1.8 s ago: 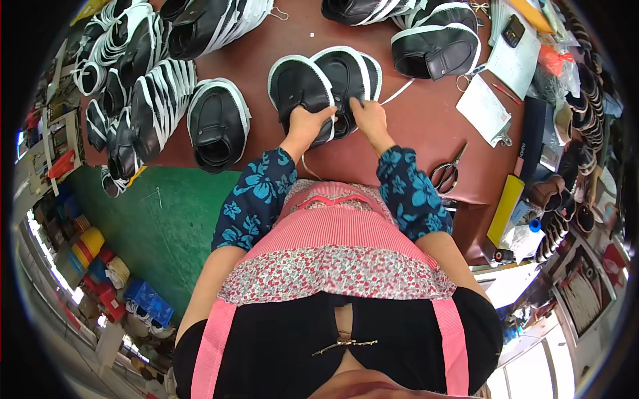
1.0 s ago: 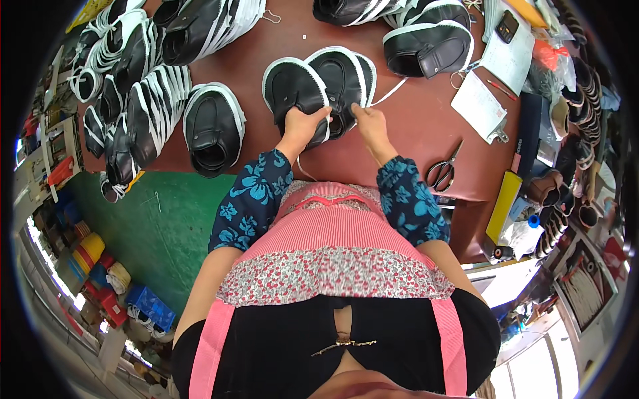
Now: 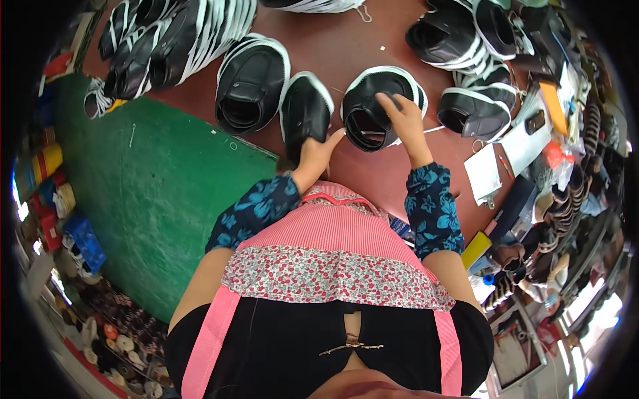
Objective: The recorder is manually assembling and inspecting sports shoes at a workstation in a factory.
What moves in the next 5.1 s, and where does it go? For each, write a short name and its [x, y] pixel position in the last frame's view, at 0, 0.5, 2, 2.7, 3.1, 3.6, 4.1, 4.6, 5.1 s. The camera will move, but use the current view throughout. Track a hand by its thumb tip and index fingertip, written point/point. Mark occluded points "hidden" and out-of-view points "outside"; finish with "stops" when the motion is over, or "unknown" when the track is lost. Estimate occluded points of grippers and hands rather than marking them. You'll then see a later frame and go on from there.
nested black shoe uppers with white trim: [306, 112] [315, 108] [314, 104] [313, 106] [350, 116] [352, 109] [355, 101] [339, 89] [339, 86]
black shoe upper with white trim: [379, 108] [377, 119] [383, 119] [386, 123] [399, 122] [401, 125] [400, 123] [398, 115] [398, 113]
left hand: [341, 133]/[333, 135] [353, 125]/[356, 121] [354, 123]/[353, 125] [357, 118]/[349, 122] [364, 159]/[359, 141] [349, 130]/[350, 119] [354, 125]/[359, 116] [369, 105]/[370, 114] [373, 108]/[372, 116]
right hand: [381, 96]/[388, 107] [357, 111]/[370, 117] [360, 94]/[370, 92] [389, 85]/[394, 86] [413, 140]/[404, 142] [426, 149]/[417, 145] [410, 136]/[409, 141] [377, 119]/[381, 124] [389, 109]/[390, 116]

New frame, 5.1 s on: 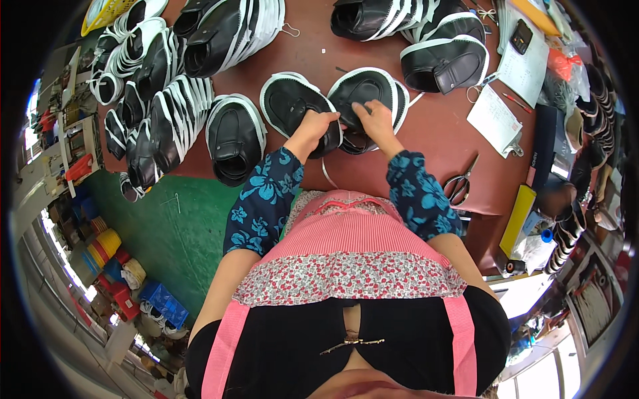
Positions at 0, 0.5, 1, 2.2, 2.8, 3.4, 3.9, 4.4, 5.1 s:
nested black shoe uppers with white trim: [297, 109] [294, 111] [292, 120] [290, 118] [305, 126] [304, 147] [278, 144] [182, 57] [219, 34]
black shoe upper with white trim: [361, 106] [361, 106] [356, 109] [356, 108] [363, 112] [329, 129] [291, 124] [206, 46] [237, 28]
small grey rubbing block: hidden hidden hidden hidden [390, 132] [380, 147] hidden hidden hidden
left hand: [338, 112]/[341, 120] [338, 113]/[343, 118] [335, 127]/[335, 116] [337, 125]/[335, 115] [330, 134]/[332, 126] [313, 162]/[313, 145] [290, 144]/[281, 121] [202, 64]/[191, 49] [214, 41]/[194, 32]
right hand: [354, 105]/[361, 110] [358, 104]/[370, 104] [329, 108]/[339, 109] [335, 99]/[346, 98] [384, 128]/[389, 139] [372, 146]/[372, 143] [397, 145]/[391, 150] [405, 144]/[397, 152] [409, 144]/[401, 150]

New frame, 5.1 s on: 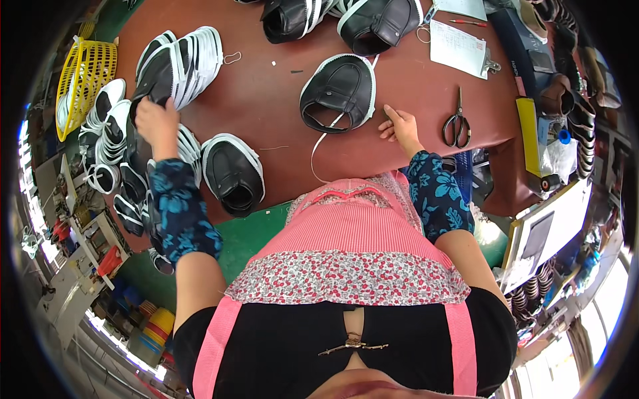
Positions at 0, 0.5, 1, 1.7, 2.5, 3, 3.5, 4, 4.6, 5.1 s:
black shoe upper with white trim: [338, 94] [336, 91] [334, 97] [338, 118] [348, 116] [347, 117] [347, 119] [352, 114] [223, 172] [221, 158]
small grey rubbing block: hidden hidden hidden hidden hidden [394, 99] [404, 127] stops
stack of black shoe uppers: [379, 14] [379, 14] [379, 14] [379, 14] [379, 14] [379, 14] [379, 14] [379, 14] [379, 14] outside
black shoe upper with white trim: [379, 27] [379, 27] [379, 27] [379, 27] [379, 27] [379, 27] [379, 27] [379, 27] [379, 27] [374, 2]
left hand: [173, 97]/[152, 97] [356, 123]/[352, 121] [352, 125]/[350, 119] [362, 130]/[344, 109] [328, 141]/[314, 139] [333, 136]/[330, 139] [284, 162]/[289, 165] [363, 144]/[357, 139] [236, 193]/[229, 188] [370, 62]/[377, 44]
right hand: [387, 106]/[384, 117] [357, 102]/[365, 113] [359, 108]/[363, 122] [359, 103]/[372, 104] [329, 97]/[341, 98] [393, 95]/[400, 106] [427, 103]/[426, 108] [402, 109]/[406, 107] [406, 55]/[404, 57] [412, 18]/[404, 18]

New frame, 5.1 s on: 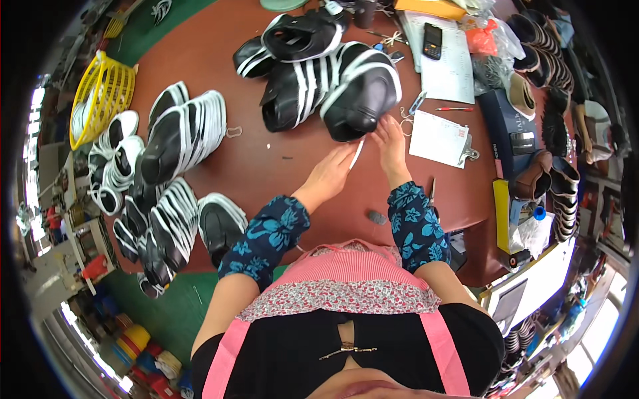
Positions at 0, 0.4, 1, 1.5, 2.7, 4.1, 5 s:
small grey rubbing block: [376, 216] [376, 216] [376, 216] [376, 216] [376, 216] [330, 207] hidden
stack of black shoe uppers: [362, 85] [367, 67] [340, 67] [347, 106] [303, 194] [305, 186] [288, 195]
black shoe upper with white trim: [359, 104] [368, 80] [334, 76] [325, 117] [300, 207] [303, 201] [302, 210]
long white strip: [355, 157] [355, 157] [355, 157] [355, 157] [351, 248] hidden hidden
bundle of black shoe uppers: [297, 93] [297, 93] [265, 98] [263, 99] [236, 122] stops
left hand: [346, 170]/[354, 154] [362, 125]/[369, 115] [358, 116]/[345, 99] [343, 155]/[329, 121] [315, 249]/[313, 242] [311, 214]/[312, 211] [332, 222]/[325, 220]
right hand: [392, 120]/[388, 115] [393, 82]/[390, 82] [378, 57]/[356, 63] [373, 87]/[348, 86] [408, 283]/[415, 277] [323, 208]/[332, 208] [296, 209]/[309, 205]

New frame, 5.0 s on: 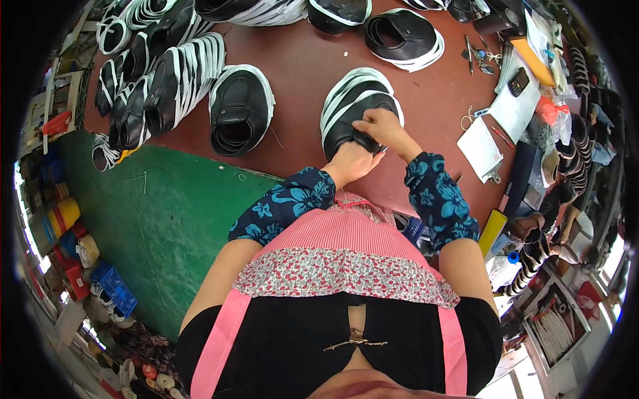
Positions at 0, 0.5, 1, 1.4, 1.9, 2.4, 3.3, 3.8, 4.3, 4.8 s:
left hand: [383, 155]/[370, 151] [382, 156]/[367, 157] [381, 153]/[364, 157] [380, 154]/[367, 152] [380, 155]/[378, 142] [382, 151]/[364, 154] [384, 160]/[373, 147] [376, 157]/[371, 141] [371, 162]/[369, 145] [371, 160]/[368, 146]
right hand: [356, 123]/[367, 127] [350, 107]/[361, 109] [347, 104]/[360, 102] [328, 119]/[337, 113] [320, 132]/[322, 120] [347, 127]/[359, 120] [372, 137]/[382, 145] [380, 140]/[386, 150] [372, 143]/[378, 153] [376, 146]/[381, 154]

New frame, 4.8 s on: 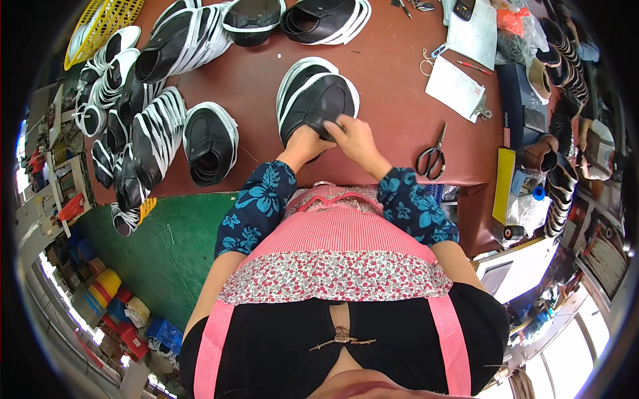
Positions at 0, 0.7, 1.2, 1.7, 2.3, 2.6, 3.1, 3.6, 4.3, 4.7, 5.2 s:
small grey rubbing block: hidden hidden [345, 123] [347, 122] [350, 120] [349, 113] [348, 113] [344, 107] [306, 119] [313, 120] [340, 129]
stack of black shoe uppers: [312, 91] [310, 92] [304, 96] [308, 97] [312, 109] [310, 109] [310, 109] [308, 109] [306, 99] [309, 97] [303, 98]
black shoe upper with white trim: [319, 111] [319, 112] [304, 112] [308, 113] [264, 134] [255, 147] [203, 142] [233, 82] [249, 81] stops
left hand: [334, 141]/[328, 128] [332, 142]/[324, 131] [318, 150]/[306, 140] [286, 127]/[296, 130] [253, 149]/[262, 140] [272, 172]/[270, 160] [217, 167]/[207, 165] [239, 105]/[230, 99] [295, 117]/[310, 128] [295, 113]/[309, 121] [274, 109]/[292, 115]
right hand: [327, 124]/[339, 131] [345, 131]/[354, 142] [345, 111]/[348, 124] [288, 113]/[302, 113] [346, 111]/[352, 125] [344, 105]/[352, 112] [343, 104]/[354, 117] [340, 100]/[350, 105] [302, 113]/[317, 119] [307, 118]/[320, 122] [336, 120]/[343, 129]

